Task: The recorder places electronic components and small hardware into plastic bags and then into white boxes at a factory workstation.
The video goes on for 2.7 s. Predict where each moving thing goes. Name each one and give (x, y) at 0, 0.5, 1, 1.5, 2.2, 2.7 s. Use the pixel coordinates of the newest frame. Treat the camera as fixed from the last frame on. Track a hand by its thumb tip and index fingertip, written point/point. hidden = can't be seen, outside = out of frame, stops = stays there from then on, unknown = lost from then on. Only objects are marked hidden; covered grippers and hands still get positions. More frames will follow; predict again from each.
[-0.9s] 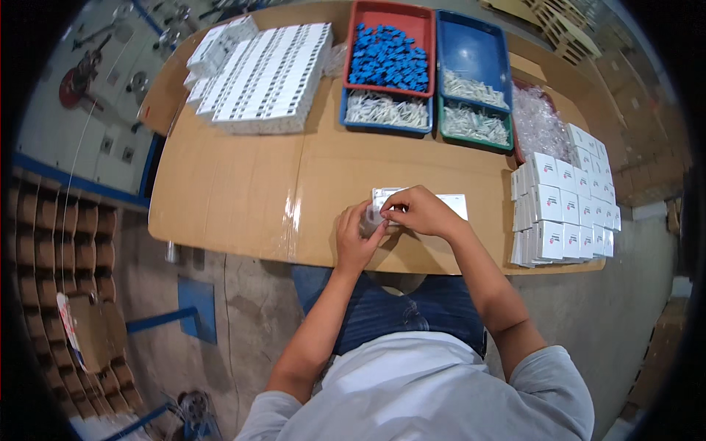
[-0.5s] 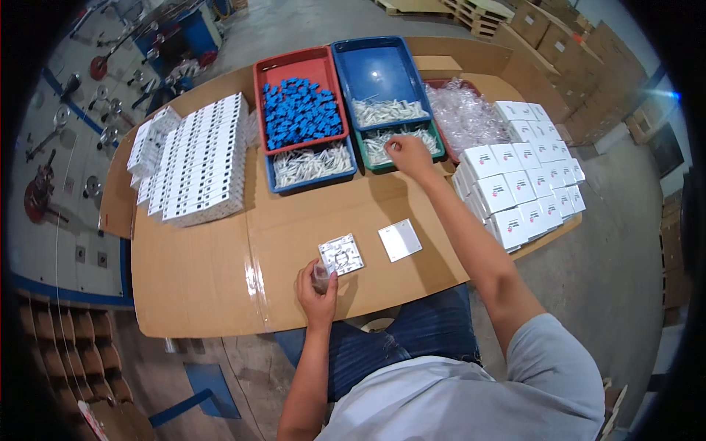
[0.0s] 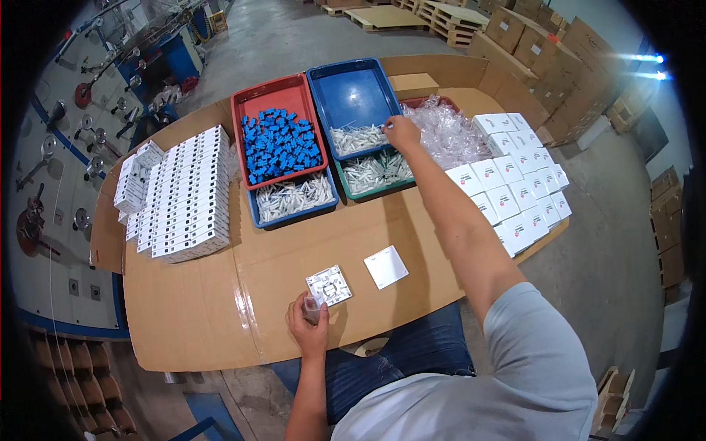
white plastic wall plug: (385, 127) (384, 137) (319, 295) hidden hidden hidden
right hand: (384, 127)/(388, 125) (377, 139)/(381, 139) (323, 294)/(324, 291) (320, 299)/(320, 299) (383, 188)/(383, 188) (385, 163)/(386, 162)

